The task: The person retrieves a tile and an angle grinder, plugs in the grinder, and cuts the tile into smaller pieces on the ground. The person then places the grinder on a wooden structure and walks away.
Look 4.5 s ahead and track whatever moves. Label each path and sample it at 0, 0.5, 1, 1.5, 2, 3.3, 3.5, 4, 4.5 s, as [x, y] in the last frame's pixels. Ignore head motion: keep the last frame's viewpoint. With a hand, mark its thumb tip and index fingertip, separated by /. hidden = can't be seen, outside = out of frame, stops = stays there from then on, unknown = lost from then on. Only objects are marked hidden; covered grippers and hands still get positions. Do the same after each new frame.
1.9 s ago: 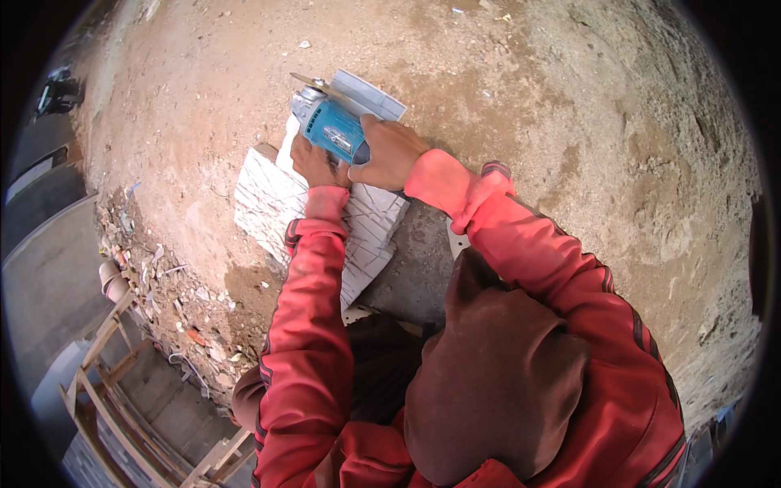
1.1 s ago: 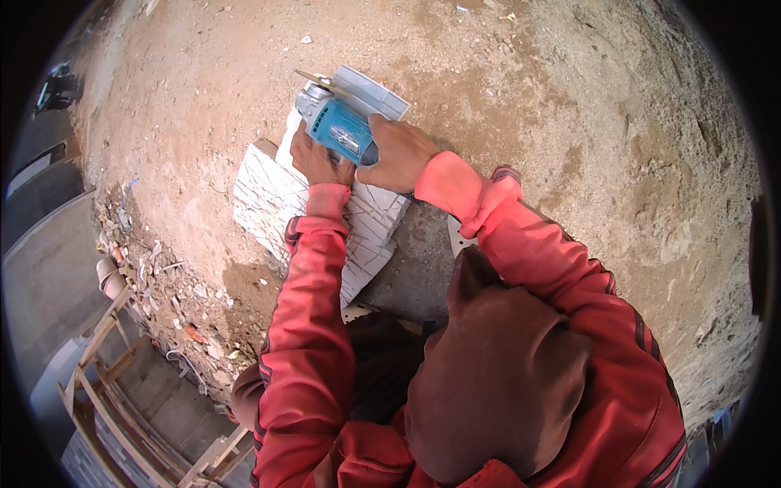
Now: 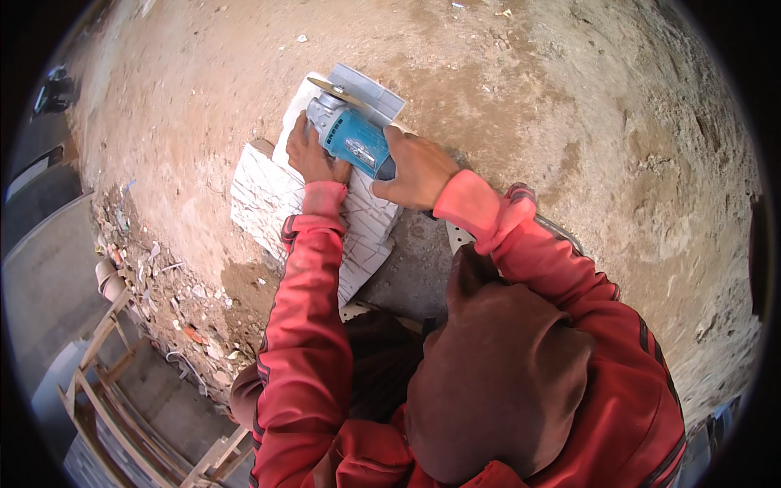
blue angle grinder: [355, 138] [371, 146] [387, 157] [398, 167] [367, 144] [335, 125] [351, 136] [336, 125] [335, 125]
grey tile piece with beige back: hidden [326, 115] [338, 121] [341, 122] hidden hidden hidden hidden hidden
right hand: [381, 183]/[396, 145] [400, 192]/[414, 152] [414, 201]/[424, 154] [424, 211]/[432, 159] [394, 189]/[407, 149] [360, 168]/[378, 134] [377, 179]/[394, 143] [361, 168]/[378, 133] [358, 166]/[376, 132]

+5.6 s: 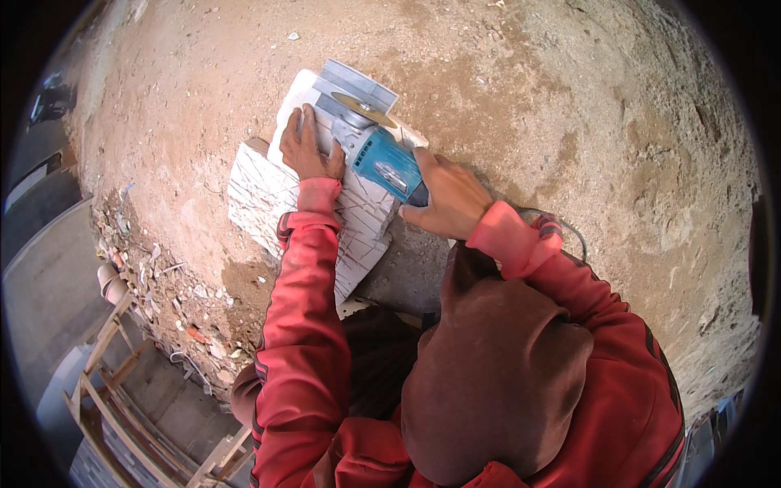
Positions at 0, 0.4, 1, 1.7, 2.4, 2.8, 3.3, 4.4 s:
blue angle grinder: [384, 162] [365, 148] [315, 116] [312, 115] [333, 117] [352, 70] [456, 44] [397, 58]
narrow grey tile strip: [361, 84] [360, 84] [359, 83] [356, 82] [363, 86] [363, 86] [363, 86] [310, 103]
grey tile piece with beige back: [330, 120] [317, 109] hidden hidden [327, 136] [343, 117] [274, 114] [228, 99]
left hand: [337, 145]/[310, 105] [339, 140]/[308, 106] [341, 140]/[309, 116] [346, 140]/[307, 116] [338, 135]/[311, 113] [342, 133]/[319, 96] [265, 120]/[253, 104] [302, 96]/[300, 102]
right hand: [410, 206]/[419, 153] [391, 190]/[401, 142] [338, 157]/[355, 120] [333, 157]/[351, 120] [351, 157]/[368, 119] [364, 120]/[385, 80] [451, 80]/[466, 66] [397, 102]/[414, 69]

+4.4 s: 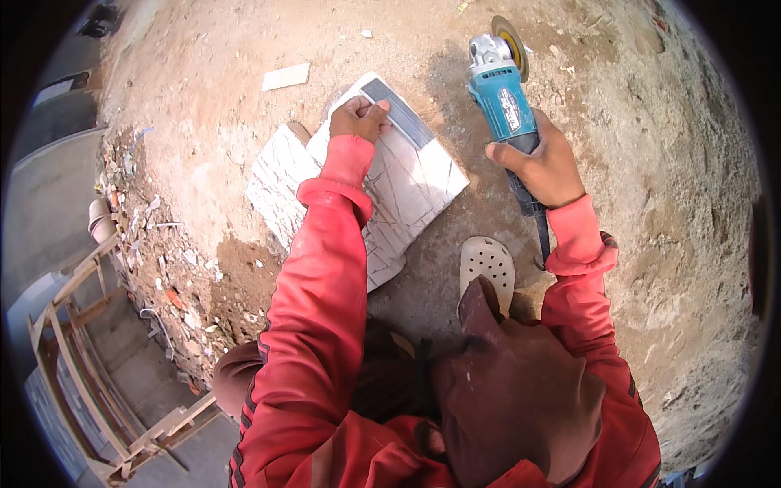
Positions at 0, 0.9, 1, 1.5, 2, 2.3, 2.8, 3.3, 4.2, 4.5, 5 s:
blue angle grinder: [504, 107] [399, 99] [397, 97] [387, 98] [384, 98] [384, 97] [381, 97] [380, 98] [384, 105] [387, 104] [392, 112]
narrow grey tile strip: [398, 112] [422, 91] [421, 91] [413, 90] hidden hidden hidden hidden hidden hidden hidden
left hand: [387, 102]/[380, 106] [418, 141]/[404, 115] [417, 141]/[406, 115] [408, 142]/[398, 114] [408, 142]/[397, 116] [408, 143]/[399, 116] [405, 142]/[395, 114] [403, 145]/[395, 116] [405, 144]/[396, 117] stops
right hand: [496, 149]/[511, 121] [404, 147]/[428, 120] [402, 144]/[428, 117] [393, 143]/[414, 114] [390, 145]/[411, 114] [390, 143]/[410, 113] [388, 143]/[408, 115] [385, 145]/[411, 117] [390, 151]/[417, 123] [391, 151]/[419, 123] [399, 160]/[425, 131]

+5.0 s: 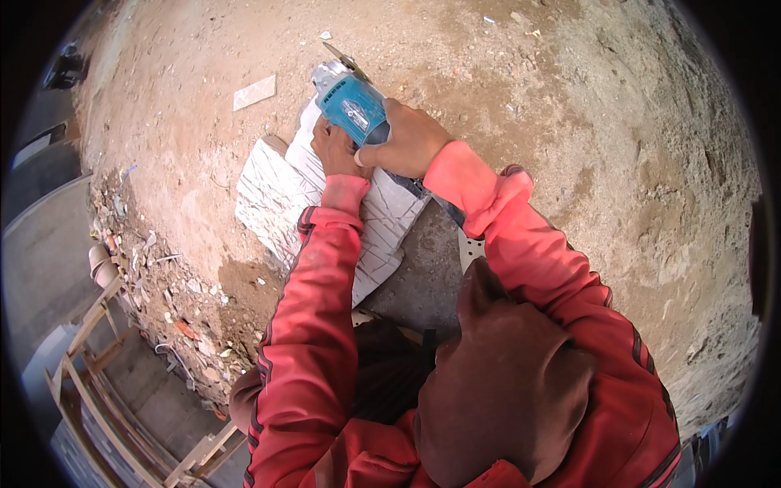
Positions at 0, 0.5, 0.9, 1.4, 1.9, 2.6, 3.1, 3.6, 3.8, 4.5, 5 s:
blue angle grinder: [353, 109] [363, 111] [365, 111] [362, 108] [371, 113] [385, 122] [376, 116] [389, 128] [383, 125] [391, 140] [404, 148]
narrow grey tile strip: hidden hidden hidden [384, 93] hidden hidden hidden [402, 107] [398, 105] [385, 101] [386, 99]
right hand: [367, 156]/[391, 121] [378, 161]/[400, 127] [382, 160]/[404, 127] [376, 159]/[401, 123] [385, 164]/[409, 128] [400, 173]/[421, 137] [390, 168]/[414, 133] [402, 178]/[423, 141] [397, 176]/[419, 139] [409, 191]/[430, 154] [421, 199]/[439, 163]

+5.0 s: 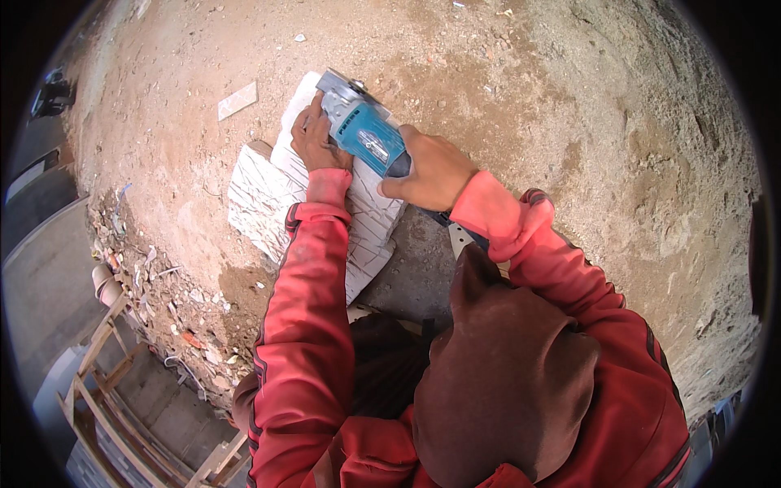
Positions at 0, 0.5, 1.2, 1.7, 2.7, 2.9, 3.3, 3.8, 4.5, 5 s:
blue angle grinder: [370, 138] [377, 143] [382, 150] [387, 148] [436, 124] [411, 115] [359, 115] [357, 114] [358, 116] [362, 121]
narrow grey tile strip: [355, 93] [352, 94] [351, 95] [336, 95] [333, 121] [346, 119] [339, 142] stops
left hand: [355, 125]/[336, 122] [352, 125]/[341, 110] [345, 133]/[336, 99] [349, 131]/[334, 103] [350, 135]/[326, 118] [356, 131]/[328, 112] [350, 143]/[341, 126] [351, 142]/[347, 127] [350, 143]/[344, 129] [349, 144]/[339, 132]
right hand: [390, 186]/[408, 149] [398, 192]/[414, 145] [403, 198]/[420, 150] [408, 198]/[423, 150] [435, 173]/[449, 142] [414, 166]/[428, 128] [381, 162]/[392, 122] [379, 161]/[395, 123] [377, 162]/[389, 120] [382, 168]/[395, 130]

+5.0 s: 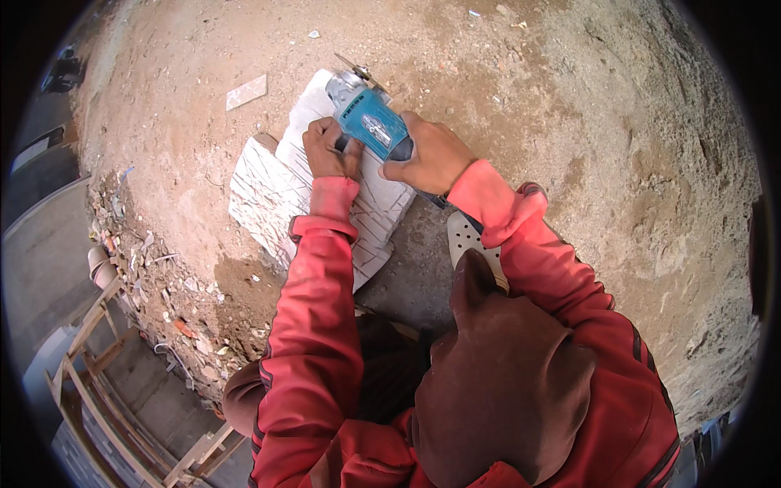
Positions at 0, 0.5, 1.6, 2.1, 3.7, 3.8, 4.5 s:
blue angle grinder: [372, 122] [379, 128] [373, 112] [370, 113] [379, 121] [379, 122] [390, 128]
right hand: [388, 169]/[403, 133] [394, 175]/[409, 136] [390, 159]/[403, 120] [388, 159]/[399, 122] [394, 169]/[408, 131] [394, 169]/[409, 131] [406, 174]/[417, 137]

